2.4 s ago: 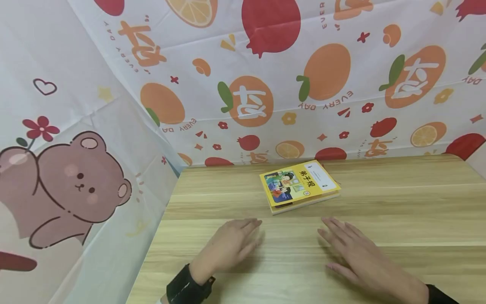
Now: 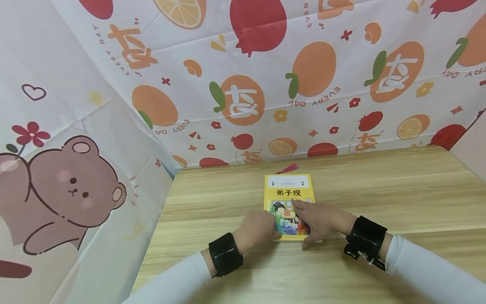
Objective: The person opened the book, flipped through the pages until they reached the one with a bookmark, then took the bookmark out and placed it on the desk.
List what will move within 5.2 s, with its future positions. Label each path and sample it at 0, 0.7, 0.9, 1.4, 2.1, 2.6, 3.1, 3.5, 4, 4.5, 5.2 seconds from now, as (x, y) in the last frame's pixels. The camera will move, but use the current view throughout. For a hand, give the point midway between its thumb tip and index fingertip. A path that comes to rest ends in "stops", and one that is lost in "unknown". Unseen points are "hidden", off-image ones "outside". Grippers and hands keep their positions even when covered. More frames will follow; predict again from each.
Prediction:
yellow illustrated book: (290, 206) (290, 224) (290, 225) (292, 227) (291, 225) (292, 225) (291, 226) (290, 224) (288, 227) (266, 228) (265, 230)
left hand: (261, 236) (276, 256) (276, 258) (275, 259) (276, 257) (276, 257) (281, 254) (282, 247) (267, 234) (238, 248) (243, 247)
right hand: (285, 228) (291, 250) (291, 253) (292, 255) (297, 255) (297, 256) (297, 256) (290, 239) (288, 227) (295, 257) (295, 258)

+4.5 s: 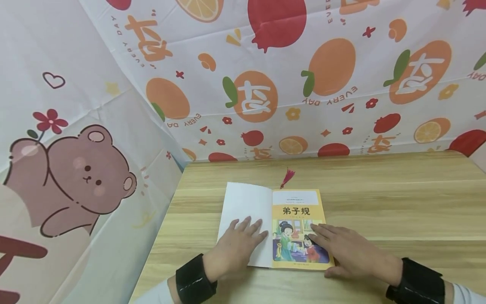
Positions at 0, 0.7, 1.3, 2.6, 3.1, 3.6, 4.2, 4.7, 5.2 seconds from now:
left hand: (245, 245) (250, 244) (249, 244) (250, 232) (256, 242) (259, 241) (262, 243) (273, 247) (256, 228)
right hand: (302, 257) (301, 258) (302, 256) (297, 245) (301, 259) (301, 259) (305, 255) (290, 234) (297, 242)

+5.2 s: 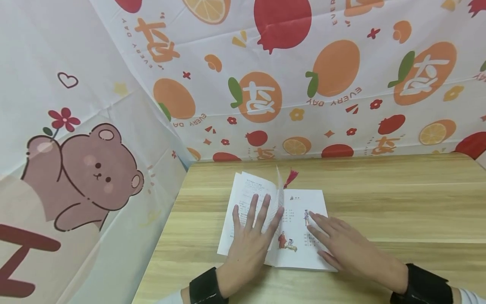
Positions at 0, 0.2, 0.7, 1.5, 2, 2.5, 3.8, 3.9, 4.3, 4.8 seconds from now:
left hand: (260, 227) (253, 226) (258, 245) (262, 241) (271, 245) (272, 243) (263, 246) (263, 246) (263, 248) (262, 251)
right hand: (300, 241) (302, 252) (305, 261) (306, 259) (309, 254) (292, 235) (304, 258) (304, 259) (305, 258) (310, 258)

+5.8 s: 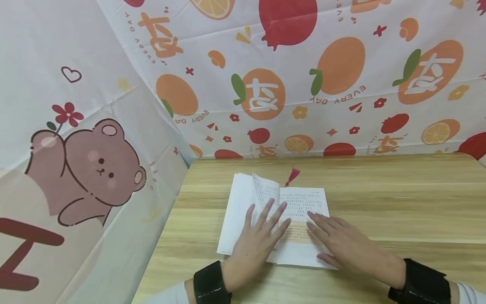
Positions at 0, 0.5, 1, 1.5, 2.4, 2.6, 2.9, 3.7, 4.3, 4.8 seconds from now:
left hand: (268, 233) (262, 246) (263, 245) (263, 246) (276, 242) (272, 231) (263, 228) (263, 247) stops
right hand: (299, 242) (307, 255) (307, 255) (307, 253) (286, 231) (290, 229) (297, 239) (306, 255) stops

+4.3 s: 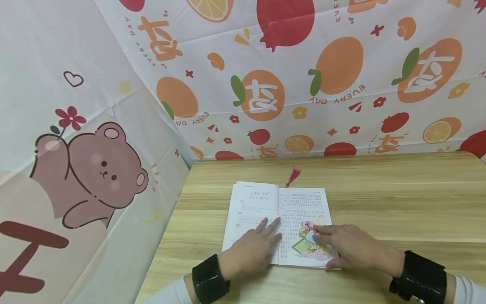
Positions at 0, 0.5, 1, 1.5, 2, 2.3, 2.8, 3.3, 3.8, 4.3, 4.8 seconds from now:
left hand: (265, 247) (267, 248) (275, 249) (273, 234) (262, 243) (265, 246) (263, 246) (263, 247) (265, 246) (277, 250) (265, 229)
right hand: (306, 256) (306, 256) (305, 247) (291, 229) (304, 254) (305, 256) (305, 255) (306, 255) (308, 254) (301, 235) (295, 229)

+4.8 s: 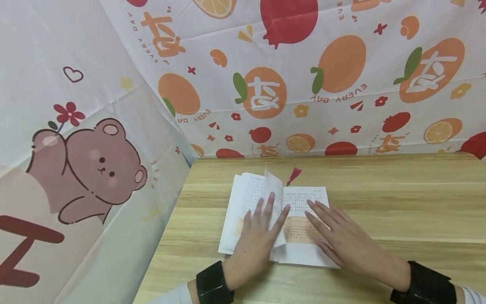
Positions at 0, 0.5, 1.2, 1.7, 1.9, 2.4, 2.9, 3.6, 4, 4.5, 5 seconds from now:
left hand: (266, 228) (263, 245) (263, 246) (264, 247) (264, 245) (277, 246) (270, 233) (264, 244) (264, 245) unknown
right hand: (296, 228) (305, 255) (306, 253) (306, 252) (307, 252) (299, 239) (295, 233) (307, 255) stops

